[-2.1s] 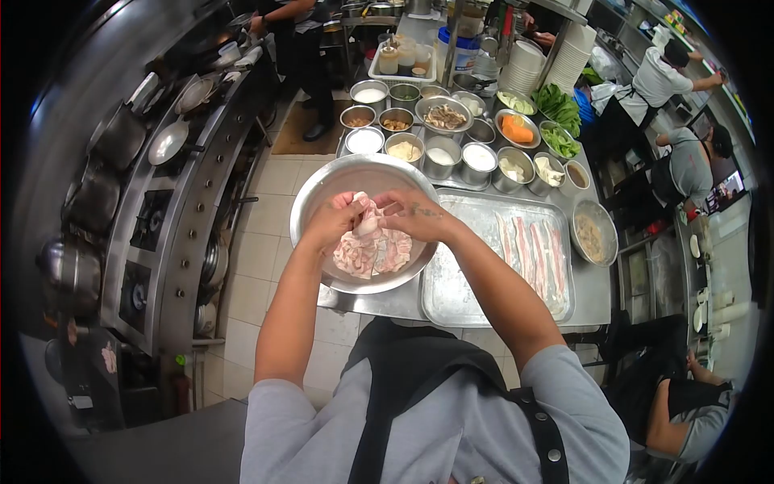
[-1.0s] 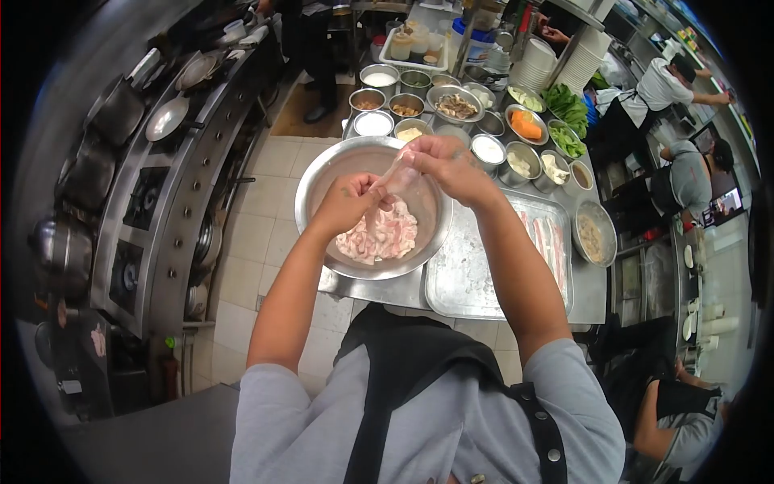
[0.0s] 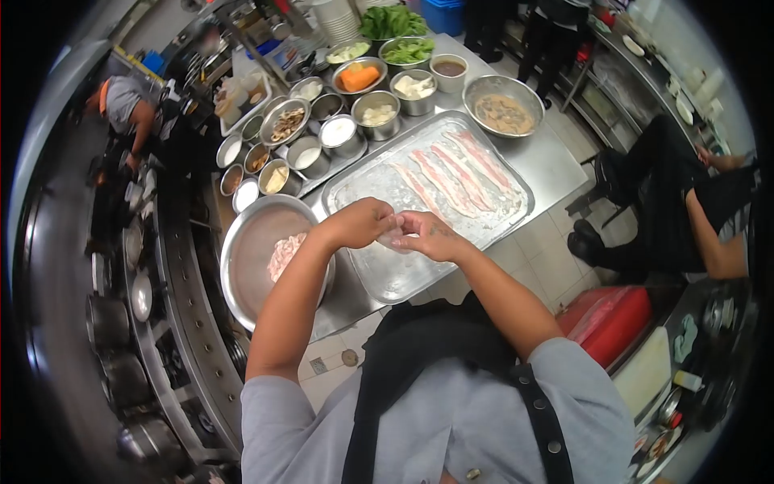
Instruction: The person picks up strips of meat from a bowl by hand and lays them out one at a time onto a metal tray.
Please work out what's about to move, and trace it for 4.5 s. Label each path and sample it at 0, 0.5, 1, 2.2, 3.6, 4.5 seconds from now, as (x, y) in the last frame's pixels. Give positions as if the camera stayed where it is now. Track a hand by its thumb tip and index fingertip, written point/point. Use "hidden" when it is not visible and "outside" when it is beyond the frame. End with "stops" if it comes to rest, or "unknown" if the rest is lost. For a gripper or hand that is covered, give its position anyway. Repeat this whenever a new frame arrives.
raw pork belly strip: (392, 232) (417, 218) (420, 197) (413, 192) stops
raw pork belly strip: hidden hidden hidden hidden (266, 228) (401, 224)
left hand: (401, 218)/(387, 227) (409, 198)/(398, 193) (410, 180)/(405, 172) (368, 158)/(360, 157) (259, 232)/(266, 230) (384, 190)/(385, 194)
right hand: (394, 240)/(388, 228) (424, 222)/(425, 217) (430, 209)/(434, 207) (448, 238)/(454, 236) (267, 251)/(267, 237) (410, 233)/(409, 234)

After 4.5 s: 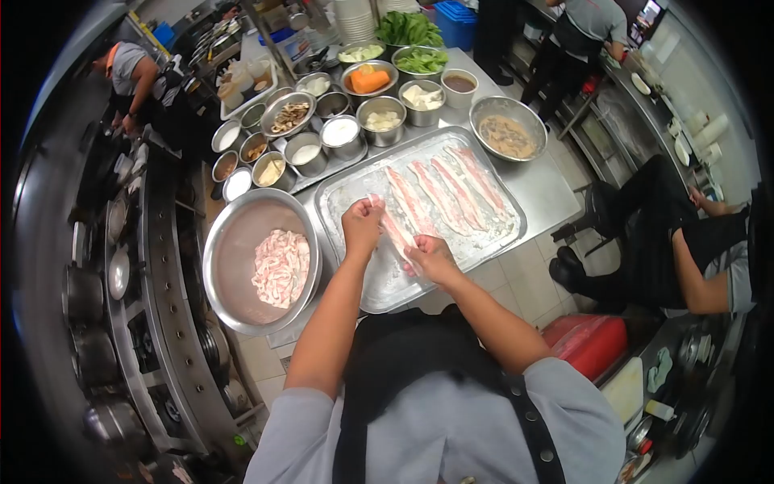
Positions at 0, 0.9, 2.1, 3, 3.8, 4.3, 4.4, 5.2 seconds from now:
raw pork belly strip: (394, 234) (391, 217) stops
raw pork belly strip: hidden hidden hidden (254, 255) (248, 259) (237, 242) (233, 252) (229, 251)
left hand: (382, 198)/(382, 202) (377, 178)/(361, 173) (323, 242)/(315, 233) (241, 257)/(241, 250) (249, 262)/(251, 246) (232, 245)/(238, 243) (226, 241)/(233, 243) (214, 236)/(221, 234)
right hand: (403, 244)/(401, 245) (407, 244)/(407, 240) (401, 238)/(403, 230) (271, 279)/(263, 269) (252, 276)/(254, 263) (240, 239)/(237, 228) (244, 241)/(243, 230) (245, 243)/(246, 231)

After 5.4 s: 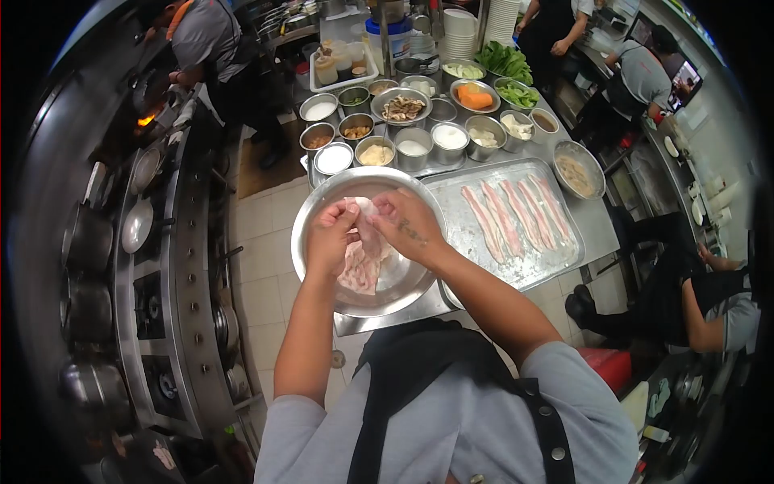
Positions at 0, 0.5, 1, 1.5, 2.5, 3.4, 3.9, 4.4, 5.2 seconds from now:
raw pork belly strip: (365, 220) (356, 220) (360, 225) (379, 195) (492, 248) (468, 231) (466, 235) (461, 226) (461, 226)
left hand: (353, 202)/(359, 202) (353, 217)/(358, 215) (358, 217)/(354, 199) (396, 198)/(390, 191) (520, 234)/(517, 227) (466, 198)/(467, 194) (465, 185)/(460, 181) (446, 184)/(435, 178) (333, 234)/(330, 234)
right hand: (374, 215)/(379, 200) (370, 228)/(378, 225) (372, 214)/(373, 217) (398, 194)/(396, 190) (496, 261)/(492, 259) (484, 256)/(481, 260) (487, 263)/(486, 267) (497, 259)/(498, 253) (376, 242)/(374, 240)

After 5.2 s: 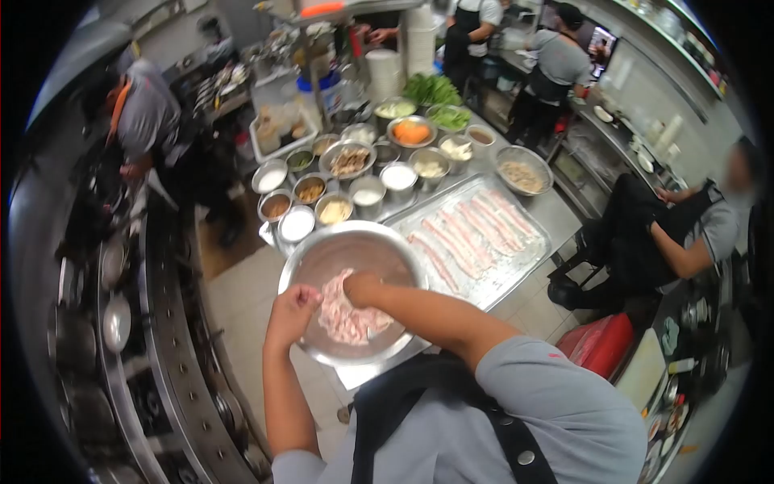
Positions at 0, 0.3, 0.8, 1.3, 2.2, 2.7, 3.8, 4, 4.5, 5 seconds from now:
raw pork belly strip: hidden (334, 294) (332, 263) (337, 277) (395, 221) (453, 264) (431, 266) stops
left hand: (318, 295)/(315, 296) (328, 293)/(324, 289) (334, 259)/(333, 254) (325, 275)/(328, 269) (402, 227)/(397, 214) (451, 233)/(444, 232) (424, 219)/(416, 210) (443, 206)/(431, 199) (338, 298)/(333, 294) (326, 315)/(324, 313)
right hand: (357, 293)/(354, 292) (355, 304)/(363, 300) (342, 252)/(343, 251) (351, 267)/(346, 271) (408, 220)/(405, 219) (464, 258)/(462, 265) (467, 290)/(469, 289) (478, 295)/(482, 292) (492, 259)/(498, 249) (509, 243)/(512, 232)

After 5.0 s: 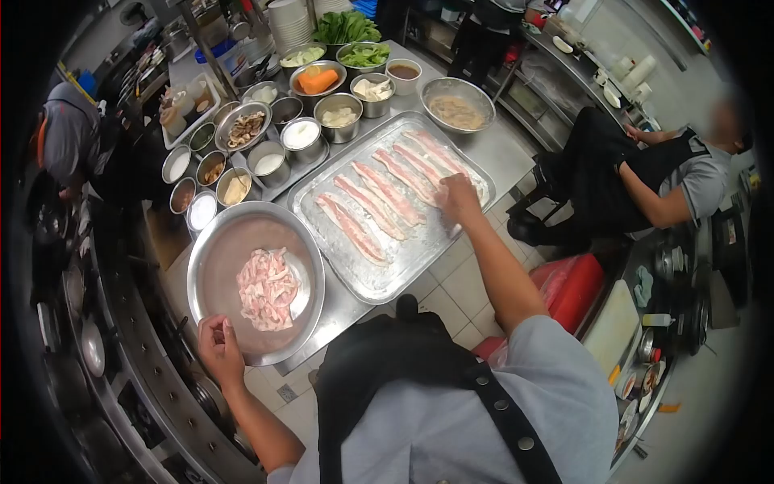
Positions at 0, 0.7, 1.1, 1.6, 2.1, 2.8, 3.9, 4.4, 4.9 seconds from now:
raw pork belly strip: hidden hidden (276, 263) (247, 273) (214, 260) (235, 270) (228, 248) (328, 183) (352, 229)
left hand: (225, 318)/(225, 316) (270, 277)/(265, 264) (275, 273)/(270, 271) (240, 264)/(238, 266) (210, 262)/(208, 267) (233, 273)/(229, 267) (196, 247)/(200, 251) (302, 150)/(296, 158) (333, 193)/(324, 194)
right hand: (438, 194)/(443, 180) (359, 250)/(360, 235) (371, 256)/(373, 241) (267, 276)/(262, 258) (223, 270)/(222, 265) (234, 272)/(243, 268) (248, 261)/(252, 267) (354, 193)/(342, 198) (371, 235)/(366, 241)

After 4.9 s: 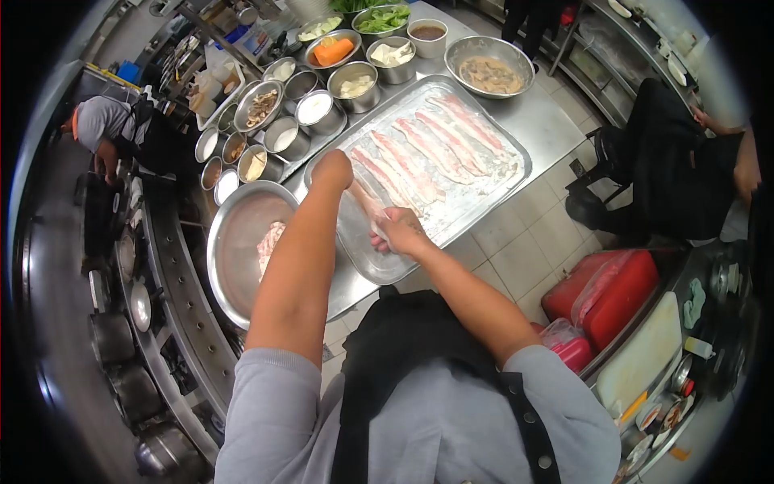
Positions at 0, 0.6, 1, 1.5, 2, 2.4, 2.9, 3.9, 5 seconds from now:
raw pork belly strip: (365, 203) (368, 210) (375, 216) (353, 200) (353, 200) (353, 200) (353, 200) (353, 200) hidden
raw pork belly strip: hidden hidden hidden hidden hidden hidden (259, 249) (212, 260) (251, 264)
left hand: (345, 167)/(338, 167) (339, 161)/(334, 161) (354, 157)/(353, 158) (365, 162)/(358, 159) (226, 266)/(229, 259) (207, 263)/(212, 260) (218, 267)/(221, 264) (203, 257)/(206, 250) (223, 264)/(222, 258)
right hand: (375, 213)/(372, 219) (394, 231)/(396, 248) (404, 245)/(413, 258) (409, 264)/(408, 259) (352, 255)/(353, 236) (258, 255)/(261, 253) (276, 255)/(279, 255) (209, 242)/(216, 234) (283, 254)/(285, 252)

